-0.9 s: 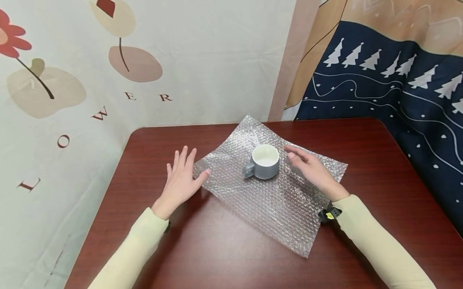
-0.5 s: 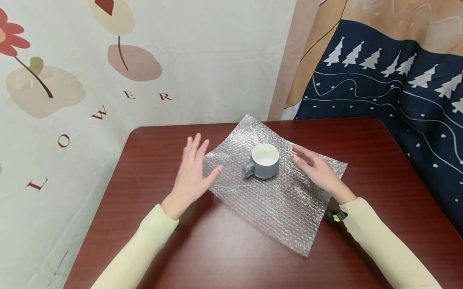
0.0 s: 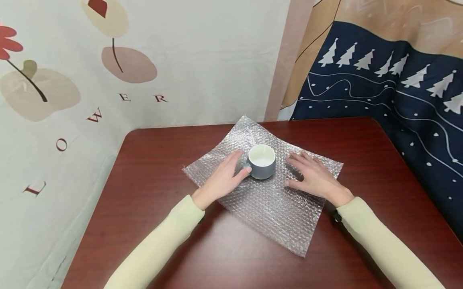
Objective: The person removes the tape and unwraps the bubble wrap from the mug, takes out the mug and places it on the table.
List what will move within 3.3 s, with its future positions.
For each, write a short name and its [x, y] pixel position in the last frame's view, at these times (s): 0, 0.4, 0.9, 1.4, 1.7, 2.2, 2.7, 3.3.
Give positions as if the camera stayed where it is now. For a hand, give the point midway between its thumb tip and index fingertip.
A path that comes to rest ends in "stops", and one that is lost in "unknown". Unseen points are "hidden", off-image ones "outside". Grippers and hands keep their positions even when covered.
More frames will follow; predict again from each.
gray mug with white interior: [262, 162] [262, 162] [261, 162] [254, 160] [238, 152] [202, 142] [173, 147] [167, 154]
left hand: [240, 159] [242, 163] [241, 168] [233, 165] [216, 159] [180, 153] [152, 156] [147, 162]

